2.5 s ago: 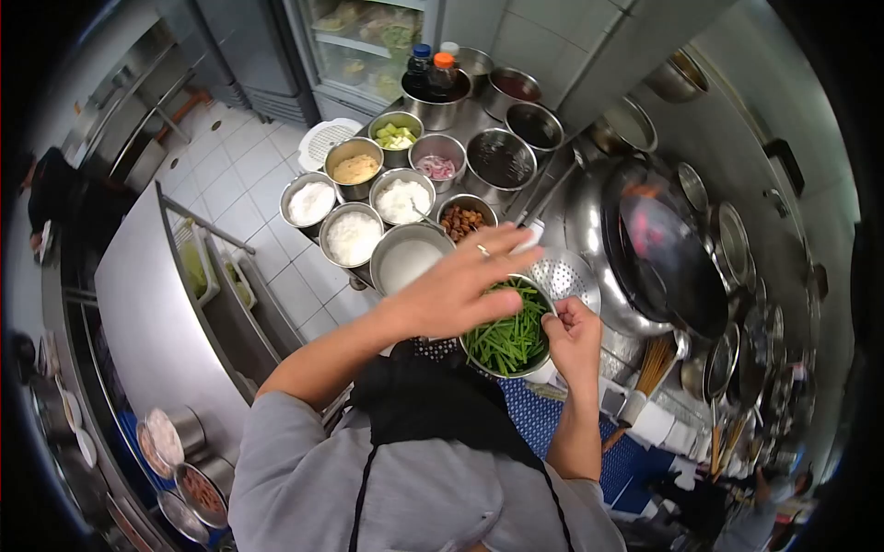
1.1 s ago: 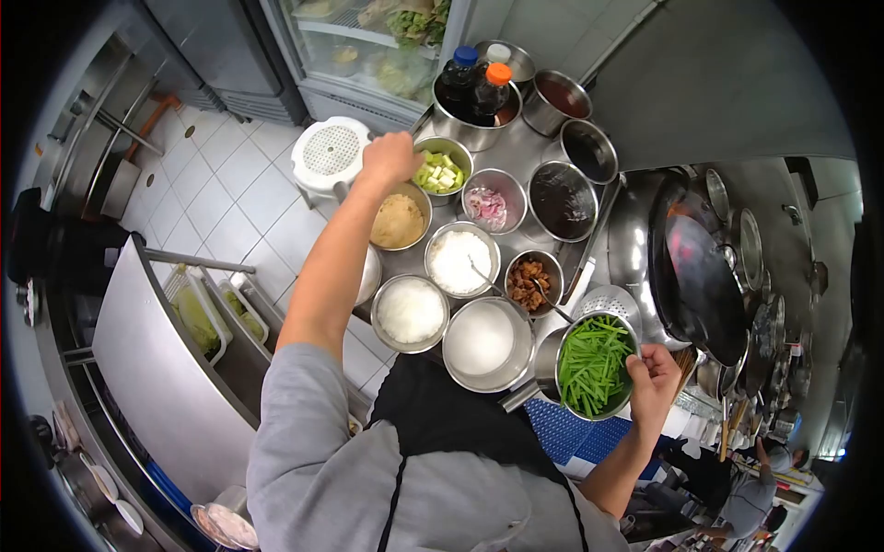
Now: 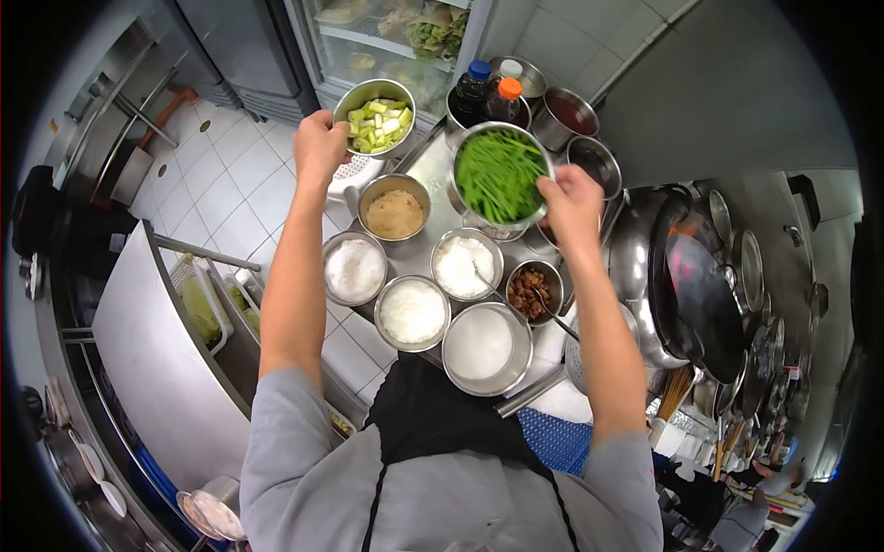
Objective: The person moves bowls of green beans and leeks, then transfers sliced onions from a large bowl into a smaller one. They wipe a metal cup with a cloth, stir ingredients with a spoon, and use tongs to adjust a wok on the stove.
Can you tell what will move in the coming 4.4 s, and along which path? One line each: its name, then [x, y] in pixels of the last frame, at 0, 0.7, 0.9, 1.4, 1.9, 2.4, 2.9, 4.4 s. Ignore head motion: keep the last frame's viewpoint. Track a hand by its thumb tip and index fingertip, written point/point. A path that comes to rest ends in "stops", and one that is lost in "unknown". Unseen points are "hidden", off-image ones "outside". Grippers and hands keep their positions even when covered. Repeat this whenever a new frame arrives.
steel pot of green beans: [499, 177] [441, 156] stops
steel pot of chopped leeks: [376, 120] [370, 166] [401, 169] [453, 143] [503, 207] [508, 180] [528, 165] hidden
steel cup for sliced red onions: [497, 212] [497, 212] [495, 209] [533, 195] [565, 152] [575, 135] [594, 192] [507, 210]
left hand: [342, 125]/[344, 133] [338, 168]/[336, 179] [369, 169]/[366, 178] [426, 147]/[427, 151] [474, 194]/[483, 176] [486, 178]/[478, 160] [511, 166]/[497, 126] [482, 197]/[489, 173]
right hand: [541, 179]/[541, 178] [510, 181]/[505, 171] [507, 187]/[503, 177] [566, 183]/[568, 177] [595, 160]/[599, 157] [606, 148]/[607, 149] [625, 201]/[626, 203] [509, 172]/[531, 167]

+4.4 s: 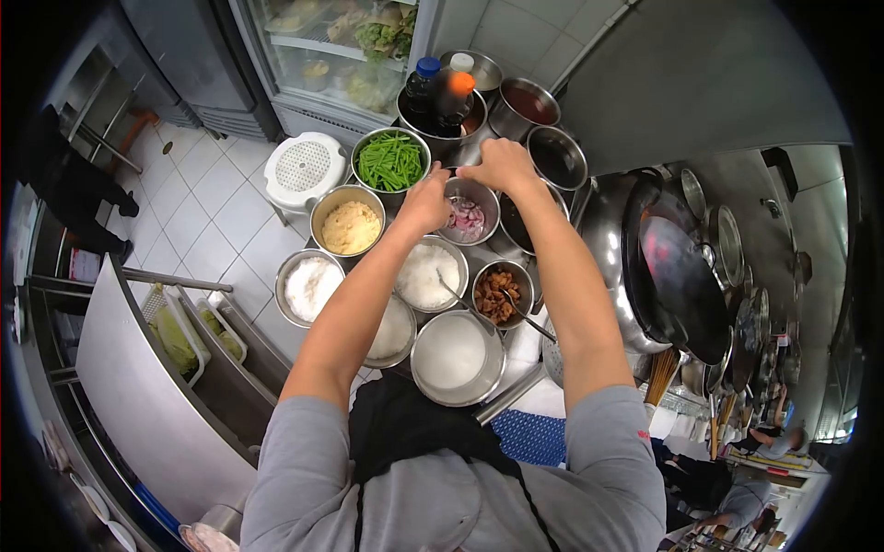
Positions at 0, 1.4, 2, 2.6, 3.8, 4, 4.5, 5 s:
steel cup for sliced red onions: [467, 211] [390, 170] [440, 191] [462, 211] [588, 372] [625, 441] [636, 468] [625, 469]
left hand: [439, 201]/[446, 174] [358, 159]/[358, 146] [405, 173]/[404, 156] [432, 189]/[435, 168] [542, 372]/[521, 379] [613, 448]/[623, 391] [635, 472]/[644, 429] [629, 473]/[634, 431]
right hand: [465, 172]/[489, 164] [422, 219]/[426, 206] [485, 155]/[486, 153] [504, 181]/[504, 179] [627, 433]/[651, 358] [640, 443]/[652, 400] [633, 475]/[646, 460] [596, 457]/[605, 448]

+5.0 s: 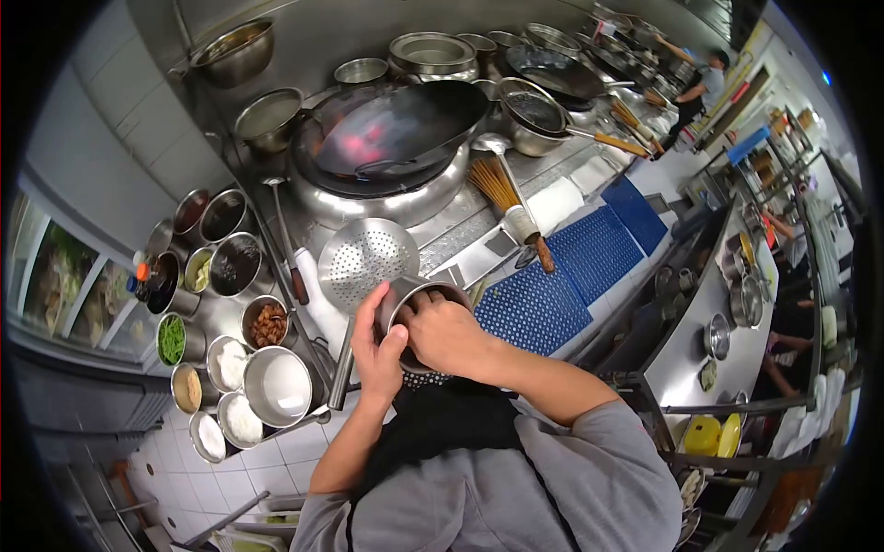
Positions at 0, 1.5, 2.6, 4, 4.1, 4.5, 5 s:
steel cup for sliced red onions: [421, 317] [607, 187] [510, 5] [568, 69] [569, 90] [541, 131] [499, 190]
left hand: [400, 325]/[386, 285] [550, 264]/[550, 254] [589, 70]/[540, 47] [540, 158]/[535, 137] [554, 158]/[545, 134] [545, 170]/[524, 149] [449, 214]/[440, 201]
right hand: [414, 334]/[415, 318] [627, 178]/[601, 165] [511, 4]/outside [580, 61]/[552, 55] [577, 81]/[549, 76] [566, 119]/[542, 122] [507, 205]/[501, 157]

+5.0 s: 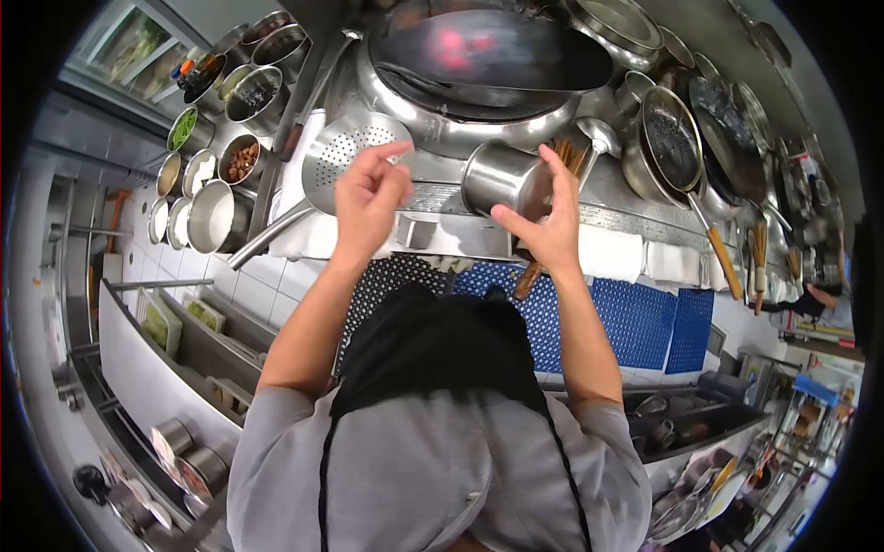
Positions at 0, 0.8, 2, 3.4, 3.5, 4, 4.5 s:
steel cup for sliced red onions: [507, 184] [447, 182] [461, 187] [454, 257] [494, 312] [563, 430] [563, 368]
pale green cloth: [572, 535] [572, 535] [572, 535] [572, 535] [572, 535] [575, 532] [592, 429]
left hand: [402, 168]/[408, 147] [408, 145]/[439, 158] [279, 209]/[291, 199] [413, 235]/[458, 197] [459, 286]/[511, 249] [609, 387]/[603, 416] [574, 322]/[593, 330]
right hand: [500, 208]/[547, 150] [477, 190]/[484, 163] [485, 173]/[482, 180] [522, 435]/[537, 433] [542, 470]/[551, 471] [567, 524]/[576, 537] [600, 447]/[603, 439]

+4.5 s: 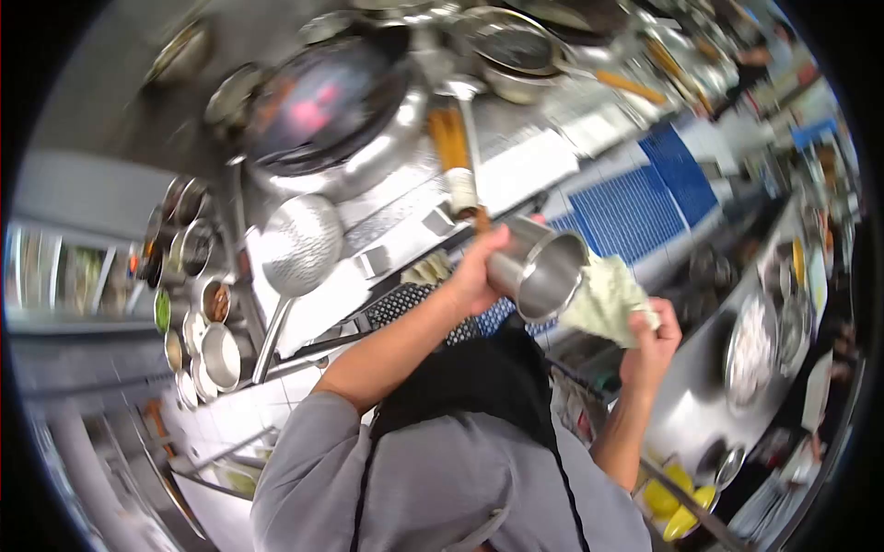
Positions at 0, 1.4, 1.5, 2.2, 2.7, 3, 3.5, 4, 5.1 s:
steel cup for sliced red onions: [536, 268] [344, 321] [351, 325] [312, 278] [256, 363] [259, 385] [263, 381] [381, 324] [289, 441]
pale green cloth: [605, 298] [390, 332] [446, 350] [661, 403] stops
left hand: [504, 223]/[540, 221] [309, 309]/[349, 265] [315, 314]/[357, 262] [281, 259]/[324, 227] [237, 346]/[256, 304] [236, 375]/[250, 331] [243, 369]/[267, 330] [382, 278]/[443, 290] [256, 414]/[285, 386]
right hand: [633, 310]/[633, 303] [394, 323]/[374, 304] [393, 346]/[373, 330] [663, 391]/[676, 381] [459, 288]/[476, 293] [393, 321]/[400, 322] [390, 337]/[414, 337] [492, 331]/[498, 329] [258, 169]/[255, 161]

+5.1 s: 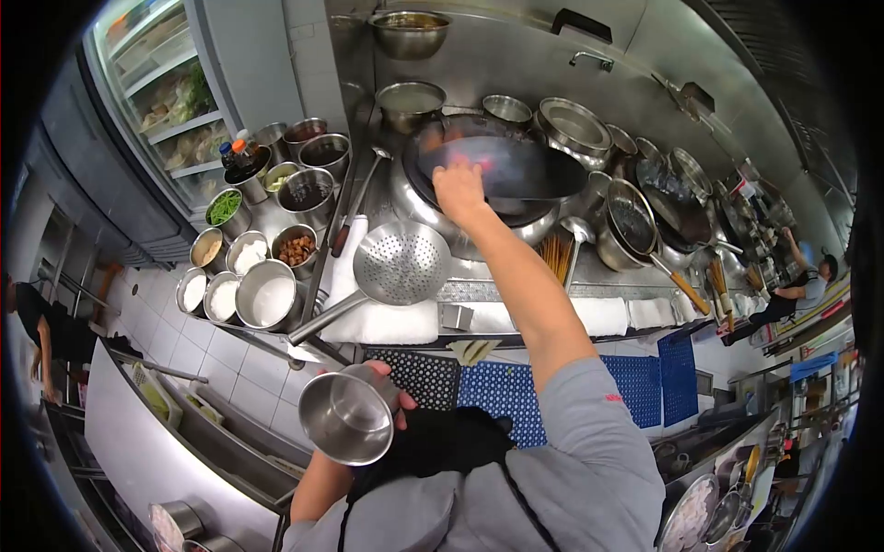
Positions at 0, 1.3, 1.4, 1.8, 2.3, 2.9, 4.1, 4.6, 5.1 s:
steel cup for sliced red onions: [349, 414] [448, 354] [482, 348] [628, 391] [668, 382] [625, 420] [616, 401] stops
large black wok: [500, 166] [482, 170] [482, 170] [482, 170] [482, 170] [482, 170] hidden hidden hidden
left hand: [330, 371]/[385, 364] [457, 324]/[497, 325] [487, 315]/[521, 325] [622, 353]/[624, 371] [671, 365]/[662, 371] [658, 384]/[650, 398] [621, 390]/[609, 393] stops
right hand: [443, 185]/[442, 176] [550, 243]/[552, 231] [550, 297]/[546, 300] [655, 399]/[648, 384] [690, 407]/[681, 392] [608, 425]/[603, 417] [674, 477]/[674, 482] [670, 483]/[668, 489] [678, 499]/[677, 495]

